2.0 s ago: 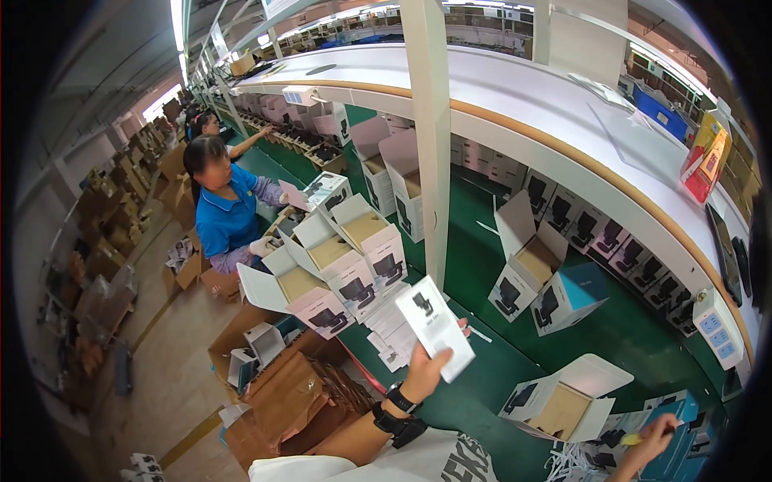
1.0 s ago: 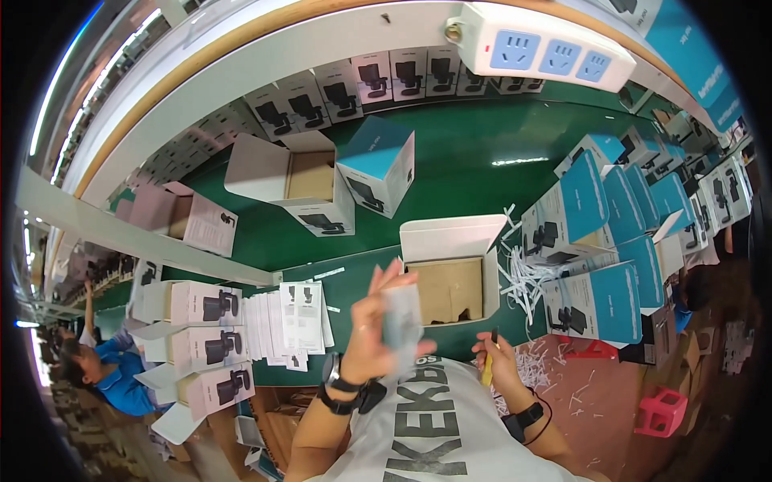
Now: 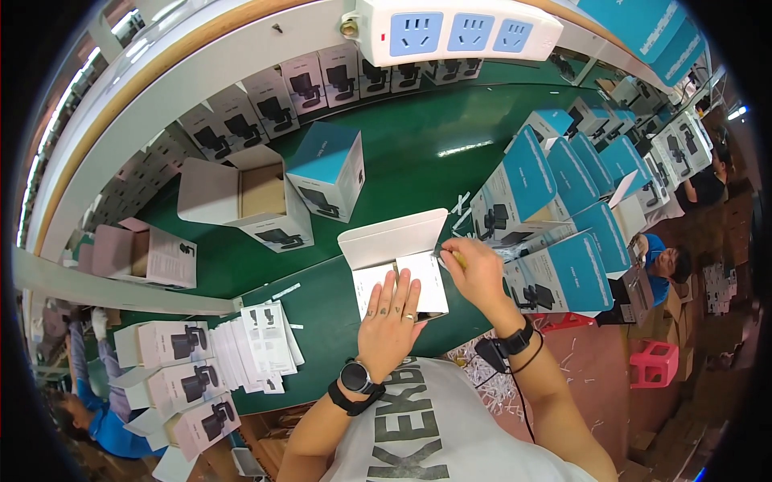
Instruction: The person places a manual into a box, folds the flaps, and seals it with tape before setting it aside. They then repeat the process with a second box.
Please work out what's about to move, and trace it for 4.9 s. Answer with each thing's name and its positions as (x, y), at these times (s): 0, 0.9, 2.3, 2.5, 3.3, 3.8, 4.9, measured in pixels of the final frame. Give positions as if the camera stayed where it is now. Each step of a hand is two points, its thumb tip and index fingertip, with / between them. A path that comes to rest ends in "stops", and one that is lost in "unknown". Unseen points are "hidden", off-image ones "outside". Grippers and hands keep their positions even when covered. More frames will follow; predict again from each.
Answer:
white and teal product box: (398, 275) (400, 277) (383, 281) (375, 290) (380, 271) (382, 273) (382, 316)
small yellow-handled knife: (454, 258) (459, 259) hidden (424, 267) (371, 274) (377, 288) (382, 309)
left hand: (422, 325)/(417, 281) (434, 323)/(420, 277) (433, 309)/(421, 278) (429, 312)/(419, 284) (410, 330)/(410, 301) (407, 334)/(412, 306) (399, 347)/(396, 327)
right hand: (446, 258)/(449, 250) (446, 270)/(453, 251) (481, 275)/(484, 270) (416, 263)/(417, 256) (374, 275)/(372, 270) (378, 295)/(378, 281) (370, 320)/(368, 313)

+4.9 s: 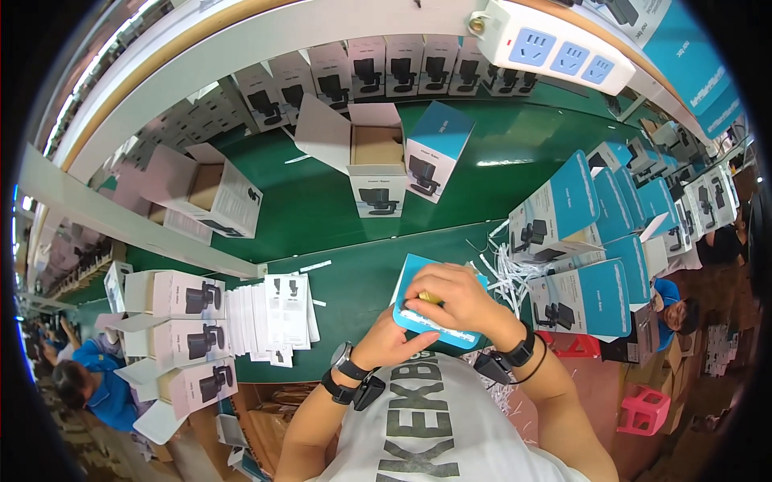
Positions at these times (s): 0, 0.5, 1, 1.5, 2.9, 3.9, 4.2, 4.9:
white and teal product box: (437, 301) (435, 302) (457, 302) (447, 292) (308, 172) (316, 171) stops
white and teal product box: (376, 163) (376, 163) (376, 163) (376, 163) (407, 154) (396, 262) (396, 262) (405, 263)
small yellow-handled knife: (428, 298) (468, 323) (502, 345) (484, 341) (447, 173) (414, 332) (461, 332) (464, 273)
left hand: (433, 338)/(433, 319) (437, 338)/(436, 311) (405, 336)/(403, 288) (403, 329)/(407, 306) (312, 172)/(288, 154) (271, 325)/(259, 316) (360, 304)/(326, 272) (435, 312)/(428, 261)
right hand: (414, 306)/(414, 299) (452, 307)/(450, 299) (478, 345)/(490, 313) (469, 334)/(480, 316) (441, 177)/(445, 164) (403, 333)/(403, 310) (438, 327)/(431, 321) (452, 277)/(453, 264)

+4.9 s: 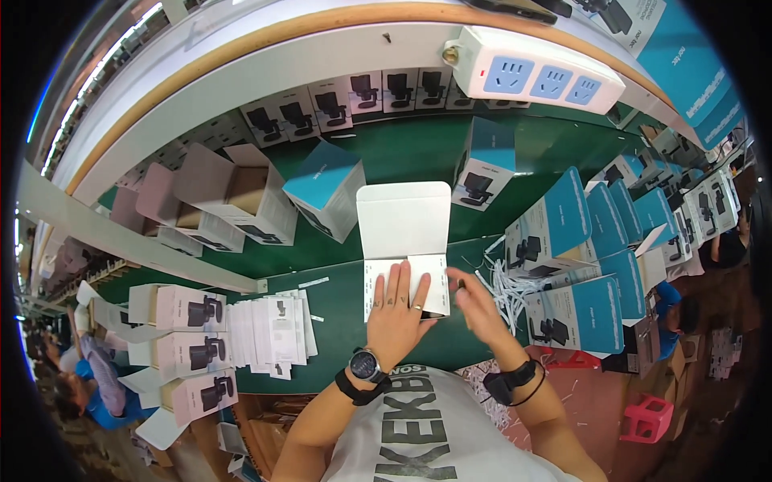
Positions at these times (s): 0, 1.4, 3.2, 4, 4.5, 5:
white and teal product box: (405, 277) (412, 285) (412, 285) (389, 284) (387, 291) (376, 312)
small yellow-handled knife: (461, 287) (462, 291) (450, 285) (390, 290) (485, 265) (404, 313)
right hand: (449, 291)/(450, 279) (452, 299)/(460, 291) (452, 296)/(452, 277) (384, 296)/(385, 285) (480, 236)/(478, 216) (395, 318)/(386, 302)

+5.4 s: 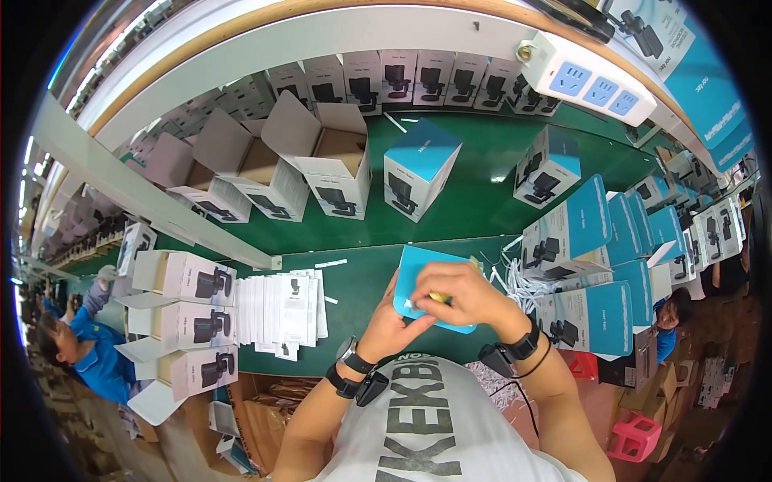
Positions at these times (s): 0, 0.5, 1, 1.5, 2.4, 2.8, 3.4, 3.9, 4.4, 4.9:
white and teal product box: (437, 287) (441, 288) (447, 276) (444, 276) (535, 204) (529, 176) stops
white and teal product box: (338, 163) (338, 163) (338, 163) (338, 163) (338, 163) (338, 163) (430, 207) (407, 282) stops
small yellow-handled knife: (435, 298) (567, 275) (485, 326) (526, 337) (632, 361) (668, 401) (642, 425) (448, 446) (507, 443) (507, 441)
left hand: (434, 319)/(431, 303) (439, 318)/(431, 291) (413, 315)/(413, 286) (443, 320)/(452, 277) (517, 213)/(510, 173) (513, 185)/(504, 152) (366, 240)/(388, 236) (273, 304)/(257, 288) (247, 316)/(231, 308) (311, 345)/(225, 282)
right hand: (423, 308)/(419, 297) (551, 263)/(557, 257) (466, 315)/(476, 298) (460, 323)/(463, 305) (646, 383)/(635, 376) unknown

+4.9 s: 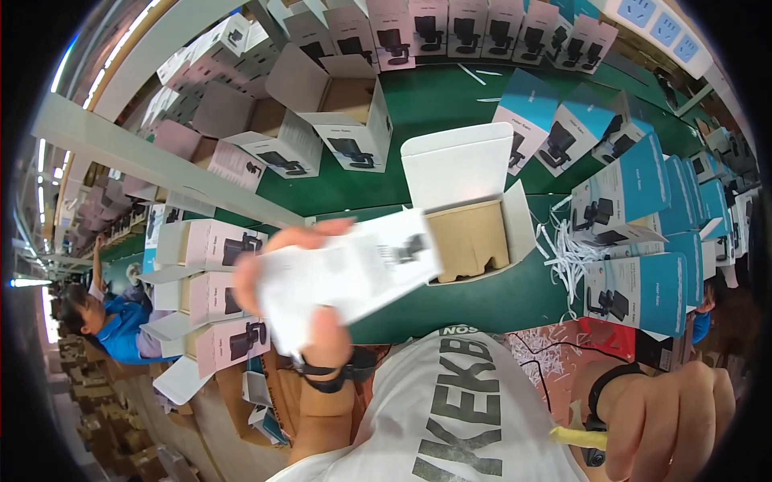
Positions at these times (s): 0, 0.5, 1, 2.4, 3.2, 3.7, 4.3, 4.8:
white and teal product box: (466, 229) (460, 230) (449, 240) (443, 252) (441, 252) (436, 247) (431, 247) (415, 266)
small yellow-handled knife: (581, 437) (592, 296) (499, 266) (493, 262) (424, 236) (414, 249) (559, 224) (439, 272)
left hand: (345, 311)/(241, 241) (430, 276)/(402, 234) (466, 292)/(454, 237) (456, 313)/(457, 259) (444, 313)/(454, 284) (439, 317)/(449, 290) (427, 305)/(443, 271) (425, 304)/(426, 283)

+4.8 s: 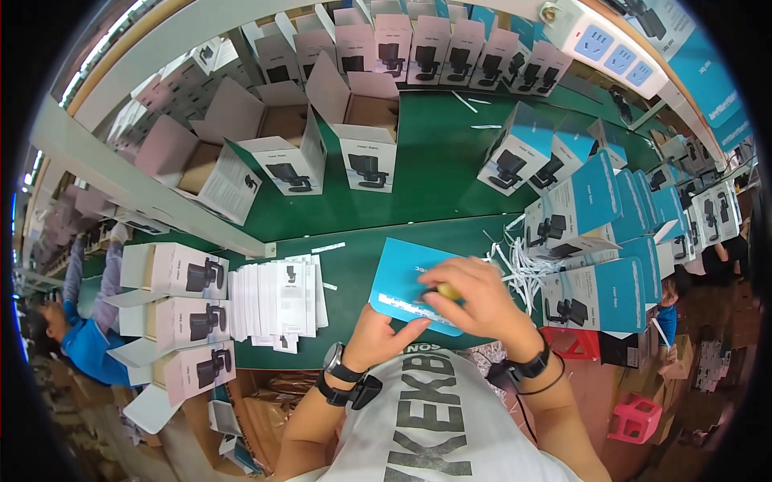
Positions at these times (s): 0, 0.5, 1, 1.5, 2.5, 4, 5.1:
white and teal product box: (422, 286) (416, 284) (407, 291) (426, 276) (431, 275) (519, 129) (497, 142)
white and teal product box: (368, 139) (368, 139) (368, 139) (368, 139) (368, 139) hidden (435, 272)
small yellow-handled knife: (444, 290) (420, 301) (531, 288) (479, 328) (471, 326) (485, 368) (477, 316)
left hand: (426, 323)/(426, 303) (418, 328)/(417, 300) (373, 321)/(365, 269) (390, 321)/(392, 296) (427, 314)/(438, 260) (492, 149)/(484, 117) (234, 303)/(225, 298)
right hand: (429, 301)/(429, 285) (404, 315)/(400, 302) (512, 290)/(536, 252) (458, 318)/(467, 298) (452, 318)/(456, 303) (486, 347)/(479, 345) (469, 288)/(486, 260)

